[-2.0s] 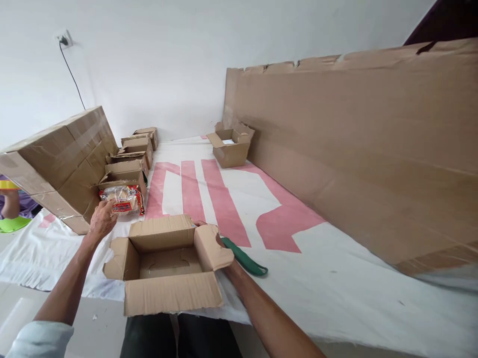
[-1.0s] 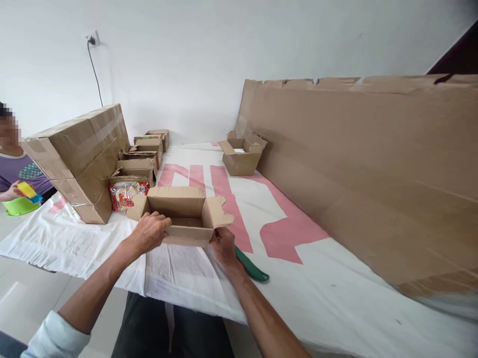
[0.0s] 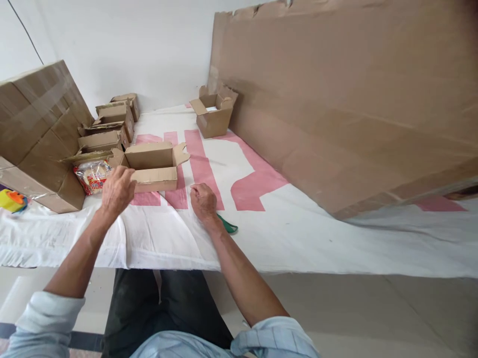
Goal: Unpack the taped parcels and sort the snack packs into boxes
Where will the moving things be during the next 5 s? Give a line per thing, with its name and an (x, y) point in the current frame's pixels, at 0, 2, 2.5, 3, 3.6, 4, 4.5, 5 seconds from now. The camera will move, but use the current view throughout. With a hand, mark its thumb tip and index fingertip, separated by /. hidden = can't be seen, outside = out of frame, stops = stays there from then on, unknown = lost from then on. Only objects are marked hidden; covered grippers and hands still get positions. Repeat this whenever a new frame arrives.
green utility knife: (228, 226) (228, 226) (228, 226) (228, 226) (201, 203) (164, 232) (151, 234) (152, 233)
left hand: (136, 185)/(139, 175) (176, 230)/(179, 223) (199, 235)/(204, 228) (193, 257)/(200, 252) (158, 225)/(160, 218) (160, 221)/(163, 217) (154, 220)/(154, 225) (155, 220)/(158, 223)

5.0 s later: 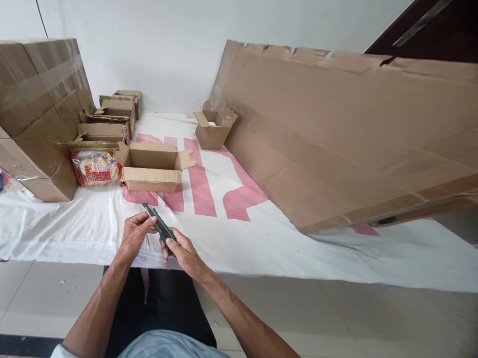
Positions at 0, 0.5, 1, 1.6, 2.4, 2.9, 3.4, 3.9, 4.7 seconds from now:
open empty cardboard box: (153, 167) (153, 167) (153, 167) (153, 167) (153, 167) (153, 167) (152, 167) (151, 173) (142, 198)
green utility knife: (161, 229) (163, 228) (160, 230) (160, 231) (167, 225) (200, 207) (206, 206) (207, 206) (214, 210)
left hand: (160, 217)/(159, 220) (162, 217)/(161, 222) (158, 214)/(157, 219) (160, 215)/(161, 220) (167, 219)/(168, 223) (135, 218)/(140, 212) (140, 175)/(143, 172) (135, 187)/(139, 189) (111, 207)/(110, 207)
right hand: (165, 237)/(157, 234) (167, 237)/(159, 233) (168, 237)/(156, 234) (165, 236)/(157, 236) (169, 230)/(165, 235) (205, 213)/(204, 207) (209, 211)/(210, 211) (210, 210)/(211, 208) (194, 204)/(191, 202)

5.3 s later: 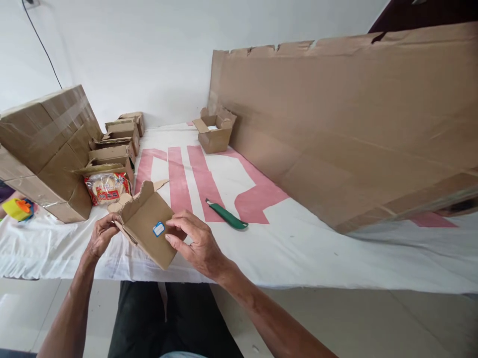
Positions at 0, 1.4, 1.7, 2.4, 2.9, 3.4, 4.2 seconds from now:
blue and white sticker with clear tape: (158, 229) (148, 234) (145, 232) (157, 232) (157, 232) (162, 234) (176, 222)
right hand: (168, 232)/(163, 227) (157, 235)/(146, 231) (153, 238)/(146, 234) (160, 235)/(156, 235) (166, 236)/(161, 237) (166, 238)/(165, 239) (176, 230)/(175, 233)

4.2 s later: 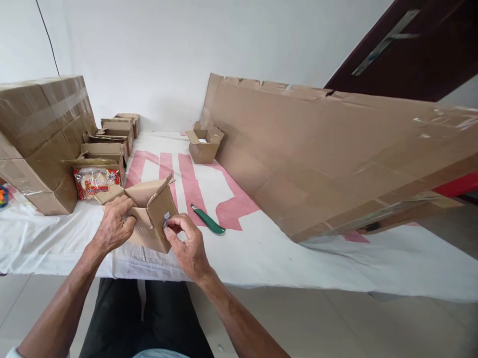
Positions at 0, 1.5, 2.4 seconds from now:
open empty cardboard box: (146, 214) (139, 207) (135, 219)
blue and white sticker with clear tape: (167, 219) (183, 231) (143, 248)
left hand: (130, 219)/(135, 218) (148, 218)/(155, 211) (138, 248)/(139, 254)
right hand: (167, 227)/(166, 229) (184, 226)/(179, 233) (151, 244)/(151, 253)

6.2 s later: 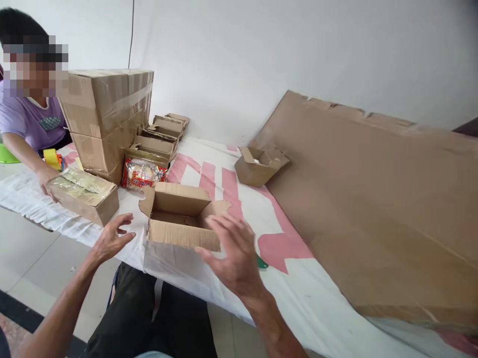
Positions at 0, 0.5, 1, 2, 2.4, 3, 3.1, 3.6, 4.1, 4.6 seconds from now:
open empty cardboard box: (183, 217) (195, 215) (197, 219) (193, 221) (191, 221) (191, 222) (191, 222) (189, 221) stops
small blue and white sticker: hidden (178, 210) (180, 220) (173, 222) (172, 224) (175, 225) (175, 226) (172, 225) (168, 221) (167, 219)
left hand: (132, 232)/(133, 219) (165, 236)/(160, 215) (177, 225)/(178, 215) (104, 195)/(105, 198) (67, 183)/(65, 187) (84, 169)/(78, 173) (87, 170)/(83, 175) (85, 177)/(86, 177) (88, 173)/(86, 173) (79, 163)/(75, 165)
right hand: (200, 243)/(206, 223) (226, 239)/(223, 239) (227, 237)/(226, 241) (221, 235)/(218, 237) (218, 236)/(216, 236) (219, 239)/(217, 237) (219, 239)/(217, 237) (219, 236)/(217, 237) (219, 235)/(216, 237) (221, 238)/(219, 238)

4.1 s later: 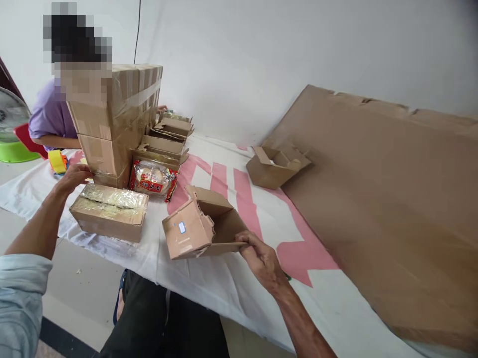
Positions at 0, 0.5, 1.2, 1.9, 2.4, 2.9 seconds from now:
open empty cardboard box: (204, 225) (206, 225) (212, 223) stops
small blue and white sticker: (181, 228) (180, 226) (193, 225) stops
left hand: (95, 175)/(93, 174) (87, 166)/(82, 168) (192, 236)/(188, 226) (193, 231)/(192, 227) stops
right hand: (241, 245)/(237, 247) (243, 249)/(241, 250) (250, 252)/(248, 253) (251, 253)/(250, 256) stops

